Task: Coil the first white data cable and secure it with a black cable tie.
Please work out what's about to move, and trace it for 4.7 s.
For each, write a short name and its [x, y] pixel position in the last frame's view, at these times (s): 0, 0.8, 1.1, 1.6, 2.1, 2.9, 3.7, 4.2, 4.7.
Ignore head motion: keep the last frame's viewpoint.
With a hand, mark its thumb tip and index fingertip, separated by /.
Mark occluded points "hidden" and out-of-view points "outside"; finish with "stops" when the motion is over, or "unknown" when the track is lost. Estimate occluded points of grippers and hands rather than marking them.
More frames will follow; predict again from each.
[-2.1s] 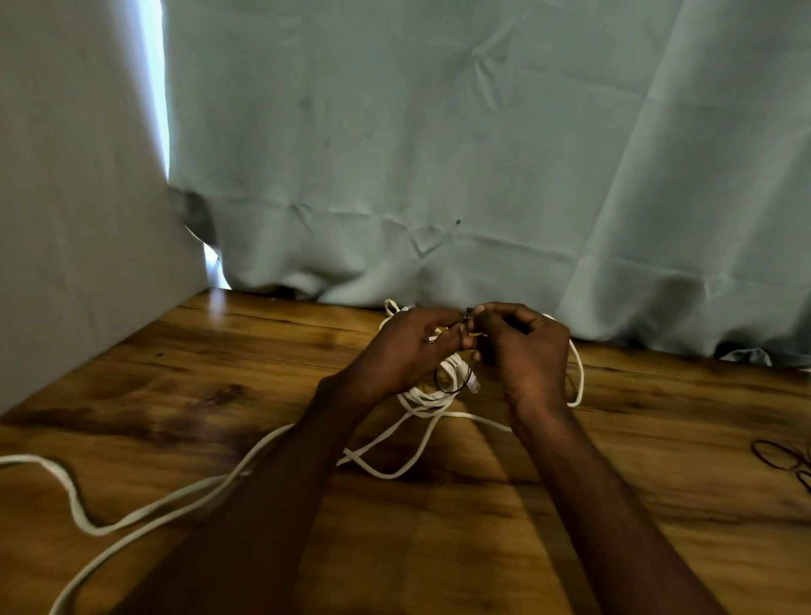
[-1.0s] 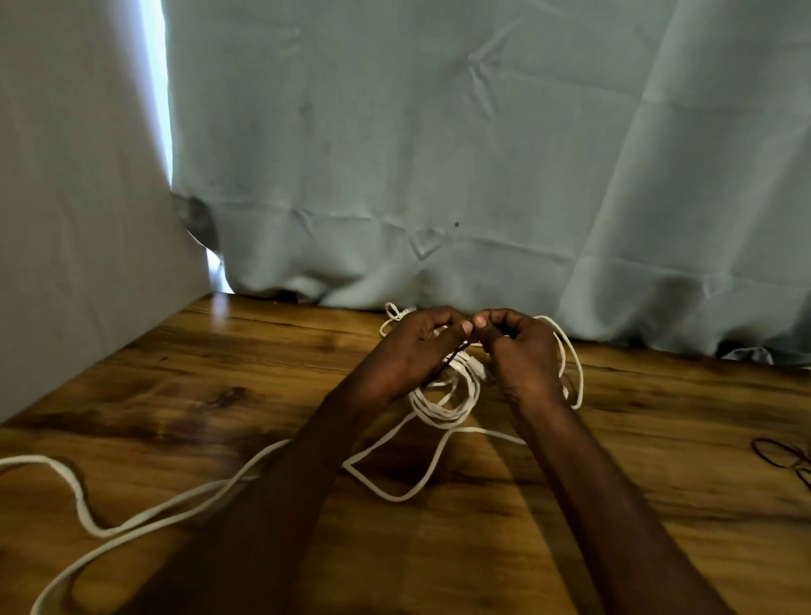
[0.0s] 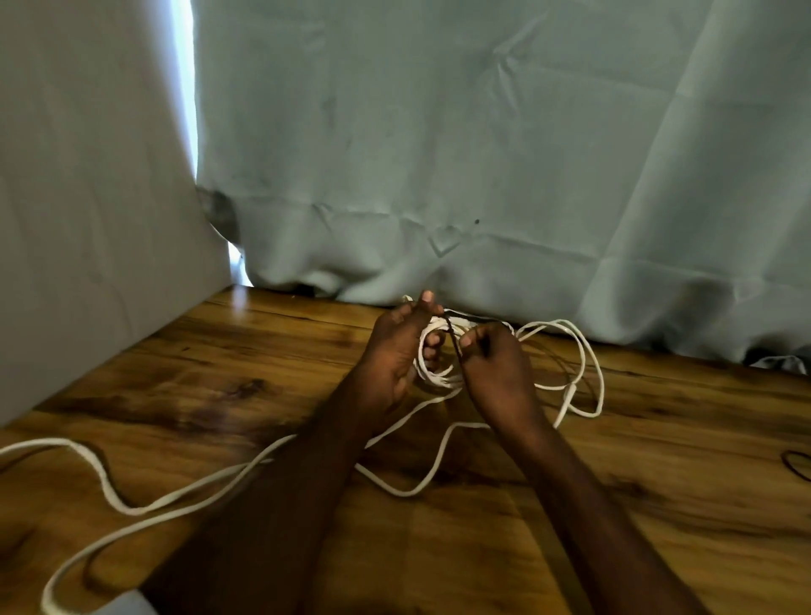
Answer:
coiled white data cable: [438, 354] [444, 341] [458, 335] [446, 321] [455, 319] [489, 383] [492, 346] [446, 347] [431, 343]
black cable tie: [452, 332] [465, 323] [477, 318] [447, 311] [447, 325] [499, 325] [492, 313] [459, 324] [442, 334]
left hand: [432, 293]/[442, 312] [444, 288]/[455, 305] [454, 303]/[469, 300] [429, 288]/[437, 286] [437, 292]/[440, 292] [493, 317]/[483, 333] [468, 300]/[485, 304] [450, 301]/[456, 308] [438, 313]/[452, 310]
right hand: [465, 343]/[459, 345] [428, 365]/[453, 297] [444, 360]/[471, 296] [469, 314]/[468, 313] [446, 342]/[436, 340] [523, 296]/[515, 294] [505, 308]/[494, 315] [466, 316]/[468, 301] [459, 345]/[438, 318]

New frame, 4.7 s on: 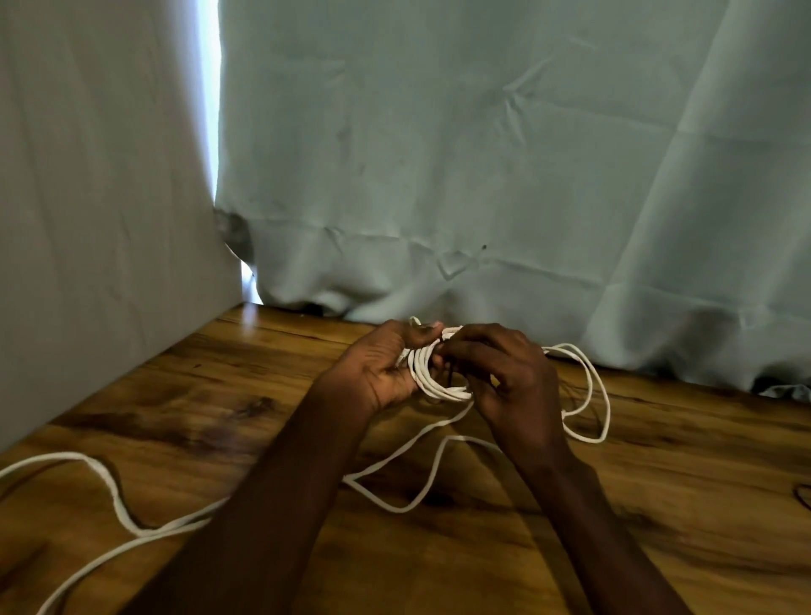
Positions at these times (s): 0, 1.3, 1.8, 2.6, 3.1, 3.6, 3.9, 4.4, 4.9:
coiled white data cable: [437, 366] [505, 392] [441, 370] [455, 401] [468, 412] [481, 410] [480, 388] [447, 385] [442, 379]
black cable tie: [449, 358] [505, 352] [457, 338] [468, 350] [486, 375] [499, 379] [484, 353] [457, 347] [455, 350]
left hand: [445, 336]/[459, 334] [494, 360]/[511, 343] [450, 343]/[452, 334] [458, 375]/[474, 358] [457, 386]/[471, 369] [477, 385]/[506, 357] [473, 364]/[489, 345] [447, 360]/[446, 350] [449, 358]/[449, 347]
right hand: [465, 369]/[445, 342] [532, 313]/[517, 329] [465, 364]/[462, 324] [472, 357]/[466, 345] [488, 349]/[491, 342] [495, 366]/[491, 358] [500, 350]/[491, 351] [476, 362]/[466, 349] [455, 369]/[458, 351]

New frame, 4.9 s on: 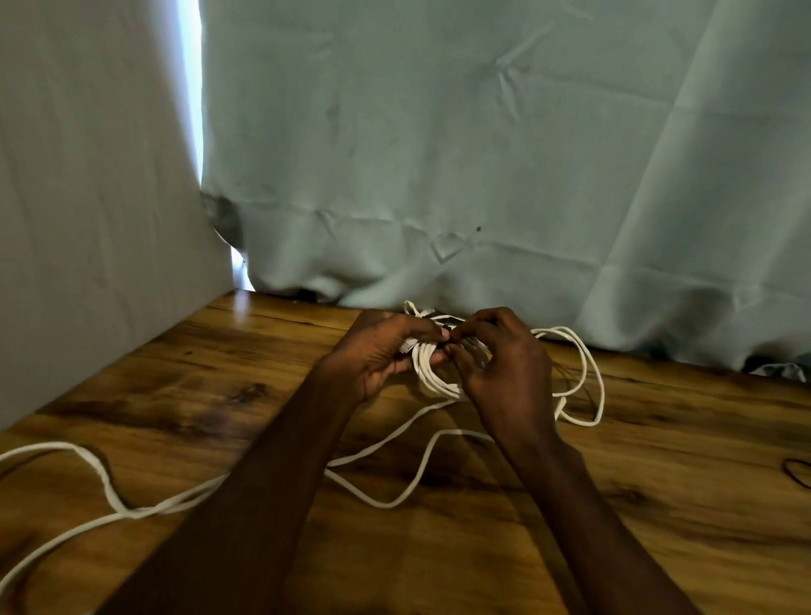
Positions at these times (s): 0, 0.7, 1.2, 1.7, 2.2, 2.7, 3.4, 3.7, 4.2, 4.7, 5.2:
coiled white data cable: [437, 361] [447, 361] [453, 364] [453, 367] [447, 357] [455, 352] [463, 354] [461, 357] [453, 360] [451, 358] [459, 355]
black cable tie: [450, 332] [460, 328] [465, 326] [465, 337] [458, 330] [462, 329] [471, 338] [473, 342] [468, 339] [461, 336] [467, 340]
left hand: [444, 340]/[444, 330] [457, 329]/[458, 329] [453, 323]/[462, 319] [460, 337]/[468, 330] [452, 329]/[454, 322] [456, 329]/[461, 317] [466, 340]/[472, 329] [466, 343]/[470, 330] [457, 346]/[465, 333] [452, 343]/[460, 331] [459, 345]/[467, 330]
right hand: [450, 351]/[453, 333] [470, 343]/[465, 334] [479, 347]/[471, 335] [477, 336]/[480, 329] [465, 339]/[472, 325] [469, 337]/[474, 335] [477, 353]/[489, 351] [481, 357]/[494, 351] [470, 341]/[478, 339] [462, 341]/[465, 329] [479, 350]/[488, 346]

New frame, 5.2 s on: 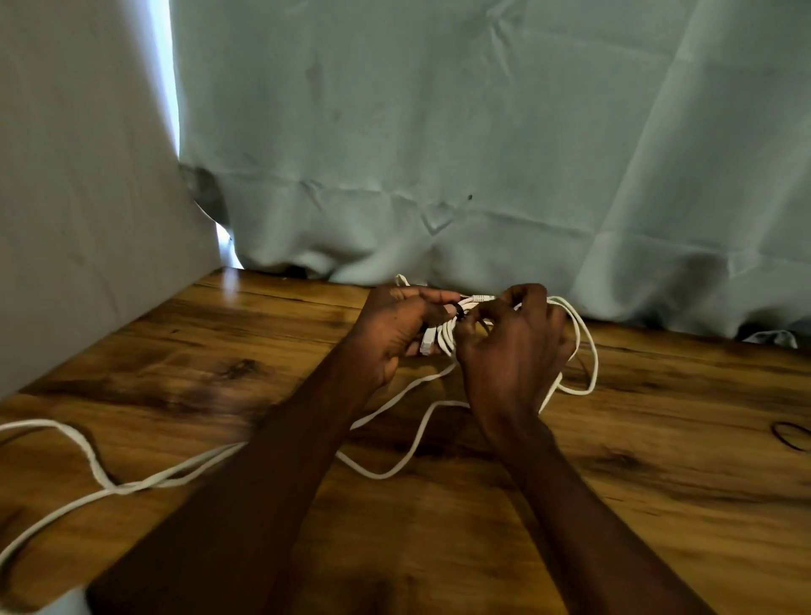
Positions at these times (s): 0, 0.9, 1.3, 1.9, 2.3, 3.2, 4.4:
coiled white data cable: [451, 326] [455, 324] [459, 326] [466, 334] [466, 313] [465, 326] [472, 330]
left hand: [451, 316]/[459, 301] [451, 318]/[462, 300] [456, 317]/[462, 299] [458, 323]/[465, 303] [452, 311]/[459, 291] [453, 321]/[463, 302] [456, 332]/[463, 306]
right hand: [472, 320]/[480, 316] [468, 319]/[473, 315] [478, 311]/[482, 310] [467, 311]/[474, 313] [476, 300]/[478, 299] [470, 317]/[475, 312] [465, 318]/[471, 319]

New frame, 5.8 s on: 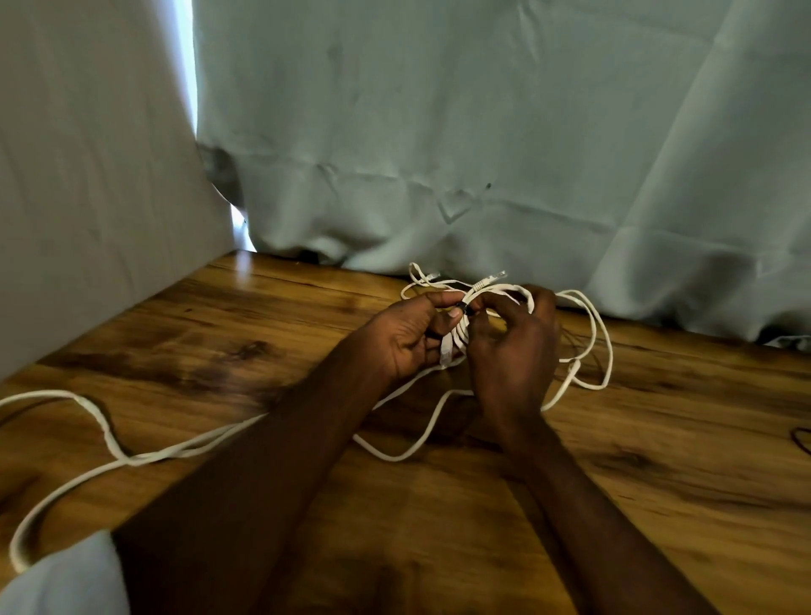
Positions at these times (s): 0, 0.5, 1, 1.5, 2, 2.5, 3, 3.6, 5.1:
coiled white data cable: [479, 313] [474, 315] [447, 320] [462, 320] [460, 320] [459, 316] [471, 310] [517, 327] [484, 268]
black cable tie: [464, 307] [457, 294] [443, 292] [455, 289] [451, 291] [449, 282] [471, 274] [522, 293] [490, 235]
left hand: [454, 322]/[468, 304] [444, 307]/[458, 288] [433, 294]/[446, 287] [465, 296]/[455, 287] [458, 304]/[454, 292] [463, 295]/[461, 284] [467, 296]/[456, 280] [498, 291]/[503, 300] [455, 256]/[461, 258]
right hand: [479, 317]/[475, 299] [489, 303]/[526, 248] [467, 303]/[463, 281] [478, 300]/[477, 287] [476, 297]/[473, 282] [476, 297]/[472, 280] [496, 288]/[476, 267] [547, 300]/[539, 302] [500, 278]/[504, 266]

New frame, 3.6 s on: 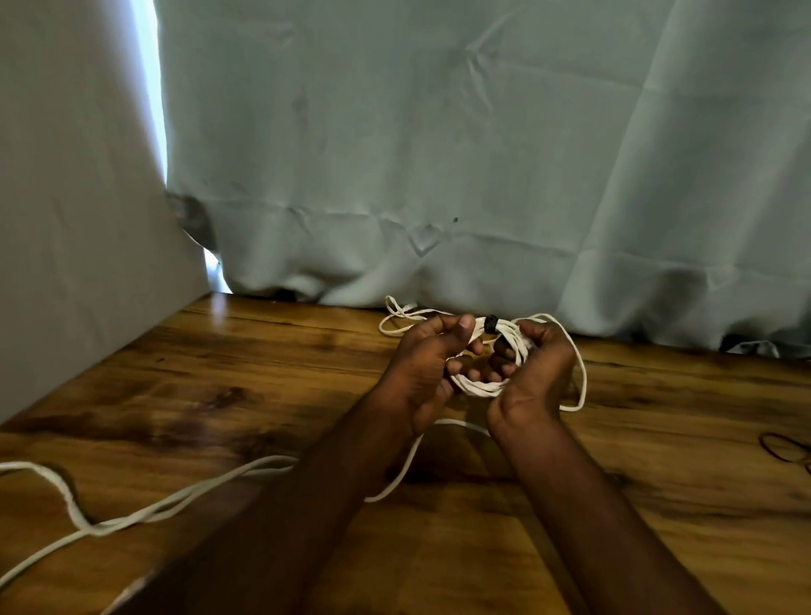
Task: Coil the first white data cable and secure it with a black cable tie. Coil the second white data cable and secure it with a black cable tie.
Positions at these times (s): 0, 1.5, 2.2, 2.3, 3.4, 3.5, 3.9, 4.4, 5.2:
coiled white data cable: [489, 358] [458, 304] [454, 309] [454, 311] [524, 311] [582, 341] [704, 534] [713, 525] [705, 536]
black cable tie: [490, 325] [456, 271] [440, 276] [440, 278] [533, 276] [613, 315] [772, 552] [776, 565] [785, 593]
long loose white data cable: [416, 446] [416, 446] [416, 446] [416, 446] [416, 446] [416, 446] [416, 446] [416, 446] [412, 429]
left hand: [470, 322]/[475, 331] [425, 291]/[432, 292] [434, 302]/[405, 275] [429, 300]/[415, 282] [485, 285]/[490, 295] [515, 298]/[523, 322] [639, 459]/[617, 443] [544, 435]/[522, 448] [219, 427]/[228, 423]
right hand: [517, 327]/[509, 331] [470, 310]/[474, 297] [468, 310]/[514, 259] [469, 311]/[494, 269] [559, 303]/[544, 301] [628, 340]/[613, 342] outside [664, 521]/[667, 504] [273, 407]/[257, 395]

